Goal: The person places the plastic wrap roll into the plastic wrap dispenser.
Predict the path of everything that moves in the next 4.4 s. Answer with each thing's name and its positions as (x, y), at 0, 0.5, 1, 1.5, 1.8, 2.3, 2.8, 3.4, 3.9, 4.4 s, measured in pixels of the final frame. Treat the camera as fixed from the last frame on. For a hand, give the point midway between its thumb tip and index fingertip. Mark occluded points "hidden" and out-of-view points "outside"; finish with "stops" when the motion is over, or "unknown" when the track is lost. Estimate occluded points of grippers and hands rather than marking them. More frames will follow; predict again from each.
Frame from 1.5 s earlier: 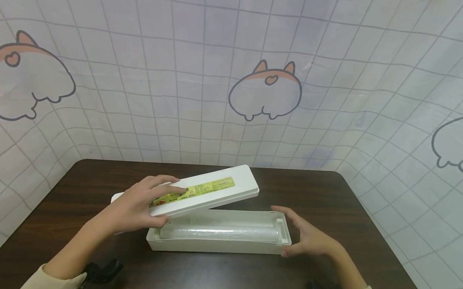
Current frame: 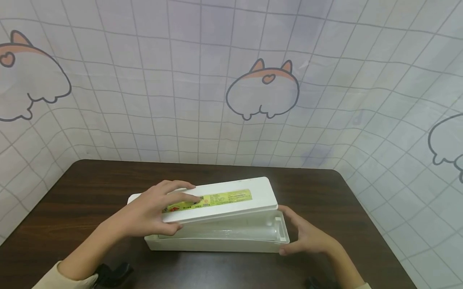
white dispenser lid with yellow label: (205, 204) (211, 206) (216, 210) (219, 213) (221, 215) (222, 217) (221, 218) stops
left hand: (191, 210) (195, 212) (199, 215) (203, 219) (205, 220) (206, 222) stops

